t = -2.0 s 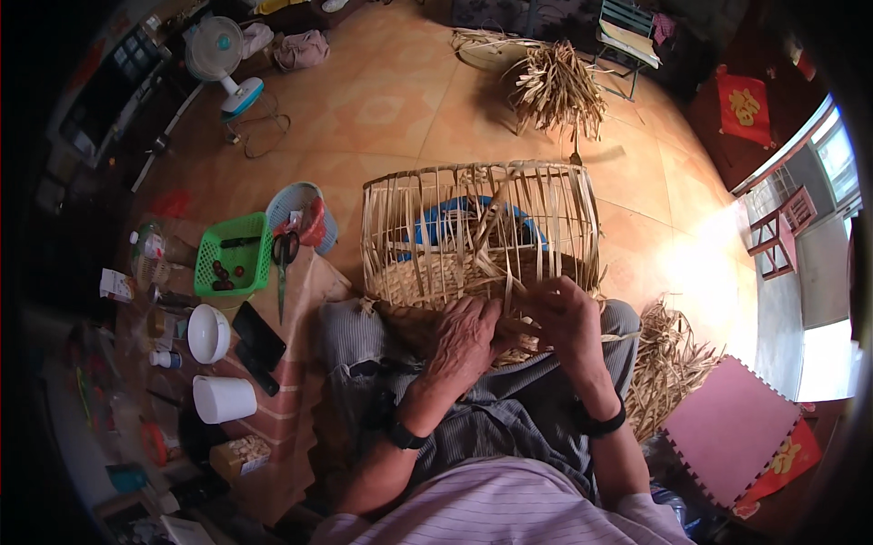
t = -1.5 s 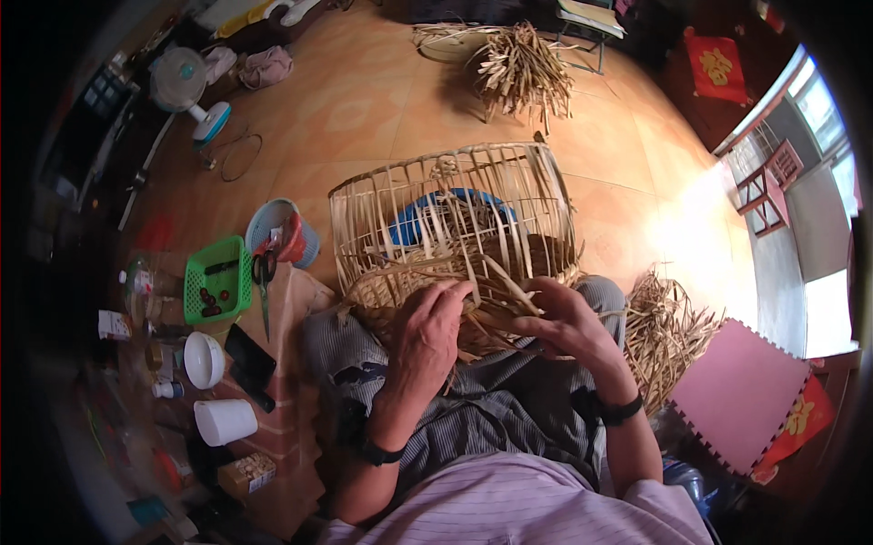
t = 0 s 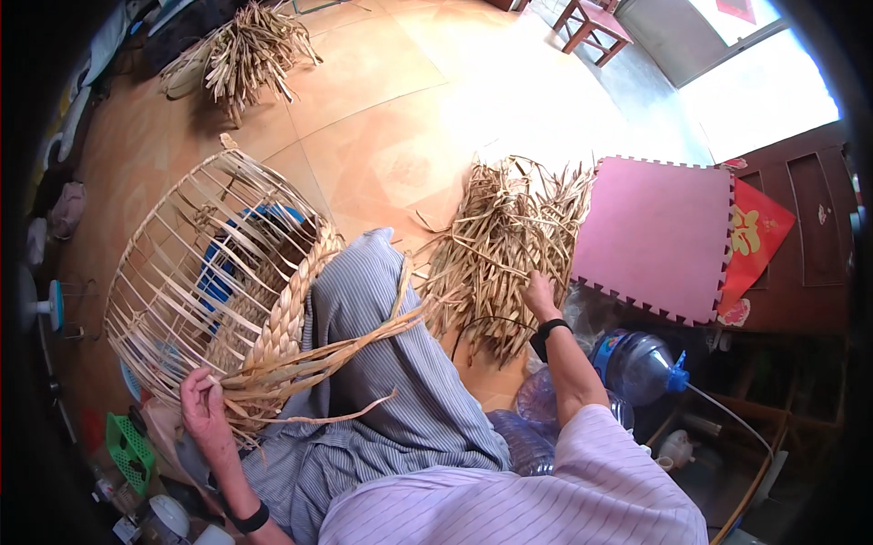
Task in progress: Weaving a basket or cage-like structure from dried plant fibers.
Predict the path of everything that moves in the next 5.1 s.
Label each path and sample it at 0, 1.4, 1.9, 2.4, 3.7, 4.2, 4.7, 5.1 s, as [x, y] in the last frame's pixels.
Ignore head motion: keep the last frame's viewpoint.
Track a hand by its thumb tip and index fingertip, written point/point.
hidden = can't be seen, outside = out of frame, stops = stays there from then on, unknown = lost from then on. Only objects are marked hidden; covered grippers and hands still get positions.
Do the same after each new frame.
partly woven basket: [222, 283] [216, 281] [191, 316] [189, 326] [189, 330] [182, 331] [193, 323] [187, 331]
dried fiber strand: hidden [516, 231] [391, 318] [275, 354] [282, 364] hidden hidden hidden
left hand: [214, 385]/[203, 369] [217, 389]/[202, 376] [224, 386]/[209, 369] [238, 367]/[230, 356] [241, 382]/[236, 374] [237, 377]/[233, 357] [241, 371]/[242, 354] [249, 392]/[237, 363]
right hand: [521, 286]/[530, 275] [526, 253]/[524, 238] [424, 280]/[440, 263] [323, 352]/[321, 347] [321, 350]/[321, 344] [283, 406]/[274, 380] [290, 438]/[300, 431] [248, 371]/[253, 399]

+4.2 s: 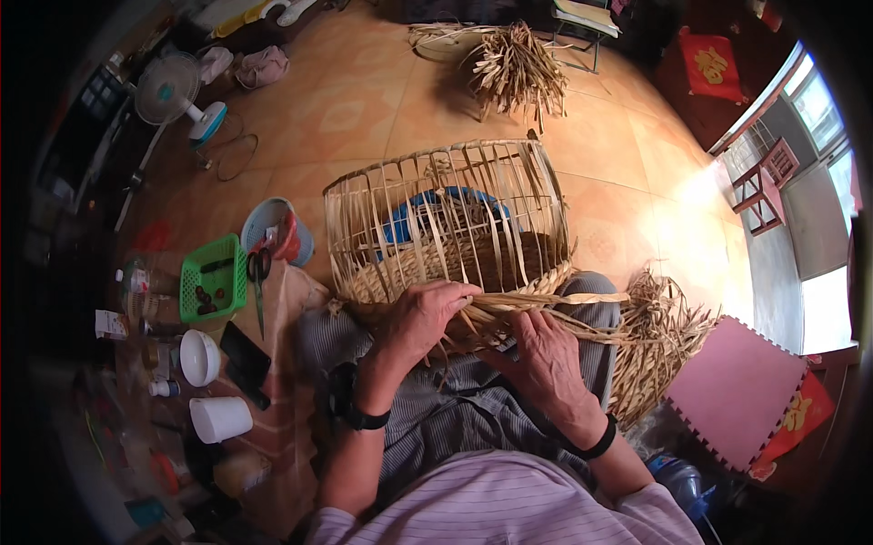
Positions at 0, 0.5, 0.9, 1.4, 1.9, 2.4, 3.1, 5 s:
left hand: [465, 302]/[476, 285] [464, 300]/[473, 289] [463, 319]/[475, 291] [475, 310]/[471, 289] [473, 303]/[466, 286] [481, 313]/[466, 269] [487, 319]/[480, 293] [412, 322]/[432, 296]
right hand: [494, 347]/[511, 322] [467, 376]/[482, 376] [515, 302]/[500, 323] [701, 279]/[681, 273] [566, 331]/[541, 315] [489, 223]/[482, 241] [477, 282]/[476, 262] [529, 279]/[503, 301]

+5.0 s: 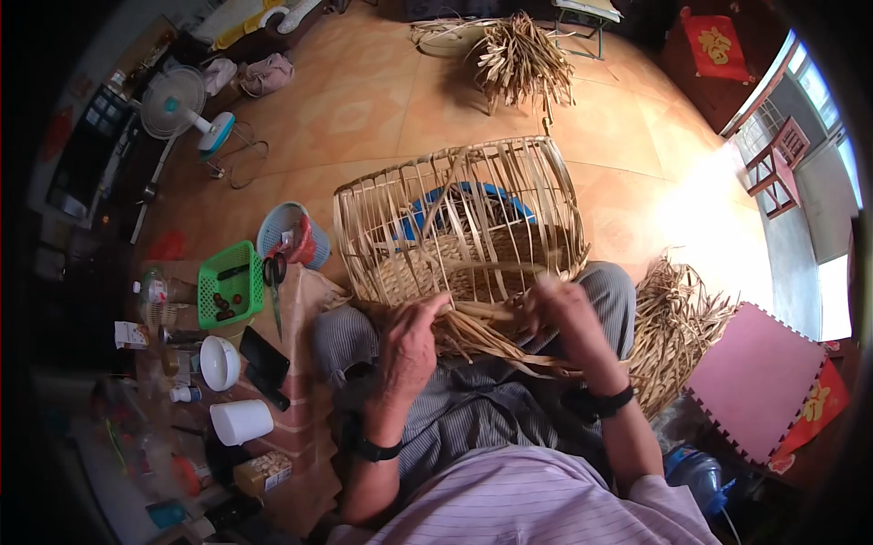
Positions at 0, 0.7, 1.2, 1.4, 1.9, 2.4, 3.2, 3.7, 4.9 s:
dried fiber strand: hidden hidden hidden hidden hidden [631, 347] [701, 349] [558, 331] [582, 326]
left hand: [425, 320]/[444, 294] [414, 300]/[403, 285] [396, 298]/[384, 277] [392, 297]/[379, 275] [395, 298]/[382, 277] [397, 299]/[386, 278] [412, 301]/[403, 286] [440, 305]/[440, 295] [450, 305]/[450, 295]
right hand: [541, 273]/[516, 296] [667, 304]/[648, 304] [674, 387]/[665, 389] [638, 401]/[640, 400] [621, 399]/[624, 391] [630, 355]/[628, 347] [707, 357]/[710, 346] [556, 351]/[562, 334] [464, 324]/[467, 309]

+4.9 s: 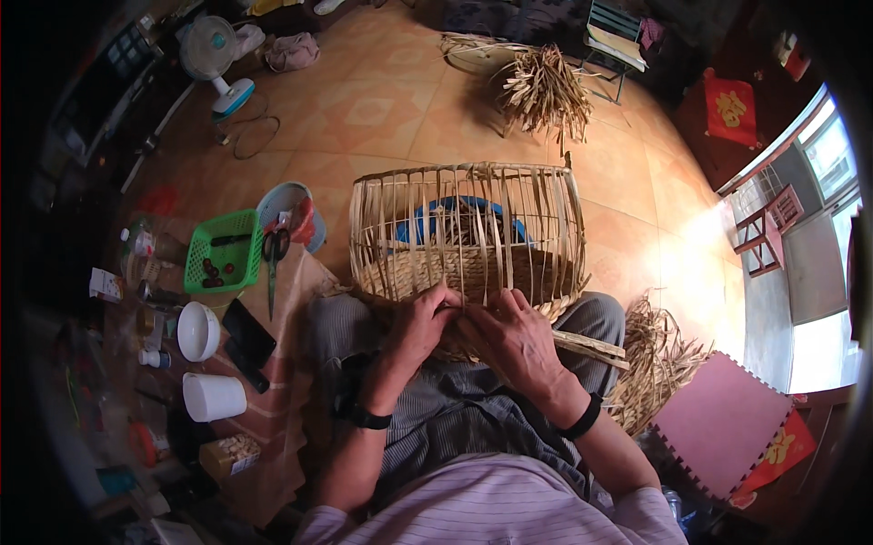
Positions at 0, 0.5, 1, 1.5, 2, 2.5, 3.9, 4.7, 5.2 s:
left hand: [455, 310]/[456, 300] [456, 313]/[467, 295] [460, 310]/[469, 300] [459, 329]/[470, 307] [465, 317]/[461, 302] [454, 316]/[458, 301] [477, 333]/[466, 313] [484, 342]/[470, 304] [475, 309]/[464, 305]
right hand: [469, 329]/[476, 316] [500, 342]/[495, 315] [489, 374]/[500, 355] [522, 329]/[503, 336] [704, 294]/[701, 276] [468, 320]/[472, 308] [474, 296]/[473, 266] [537, 312]/[537, 301] [532, 306]/[533, 291]

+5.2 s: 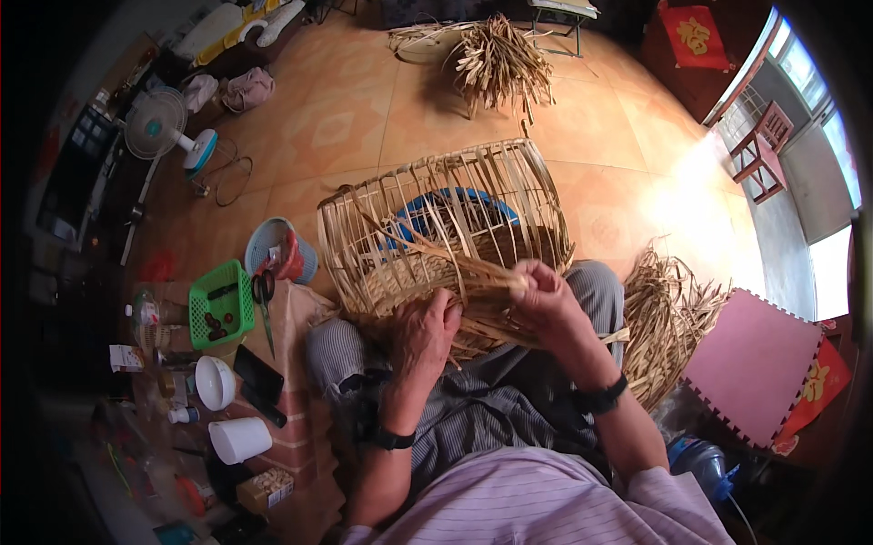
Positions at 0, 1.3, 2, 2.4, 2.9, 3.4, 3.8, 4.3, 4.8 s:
left hand: [458, 308]/[447, 306] [455, 314]/[468, 295] [468, 336]/[471, 297] [469, 311]/[461, 303] [473, 314]/[459, 292] [496, 324]/[467, 287] [499, 328]/[473, 309] [495, 322]/[476, 310] [474, 310]/[470, 302]
right hand: [509, 296]/[510, 279] [675, 268]/[663, 259] [512, 351]/[517, 336] [504, 340]/[513, 328] [486, 248]/[481, 251] [466, 282]/[465, 271] [470, 296]/[457, 283] [460, 284]/[456, 263] [488, 299]/[495, 256]

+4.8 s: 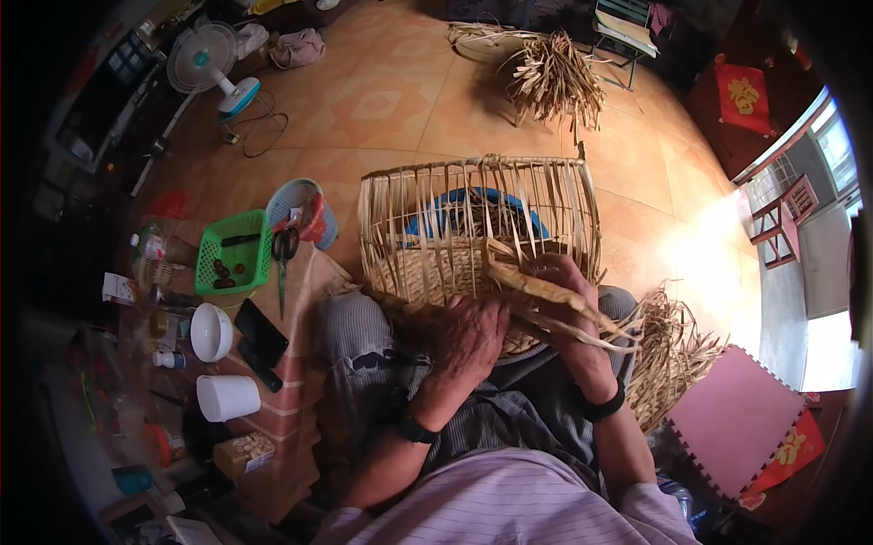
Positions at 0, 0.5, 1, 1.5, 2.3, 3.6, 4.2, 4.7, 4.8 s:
left hand: [504, 311]/[500, 302] [496, 308]/[496, 301] [482, 291]/[477, 292] [472, 322]/[475, 314] [498, 320]/[515, 295] [511, 305]/[517, 291] [519, 319]/[519, 300] [508, 308]/[508, 297] [503, 306]/[507, 297]
right hand: [522, 302]/[537, 263] [525, 298]/[534, 267] [554, 320]/[558, 304] [531, 309]/[535, 278] [605, 317]/[602, 317] [526, 377]/[536, 370] [726, 344]/[696, 363] [523, 315]/[524, 301] [522, 287]/[520, 288]

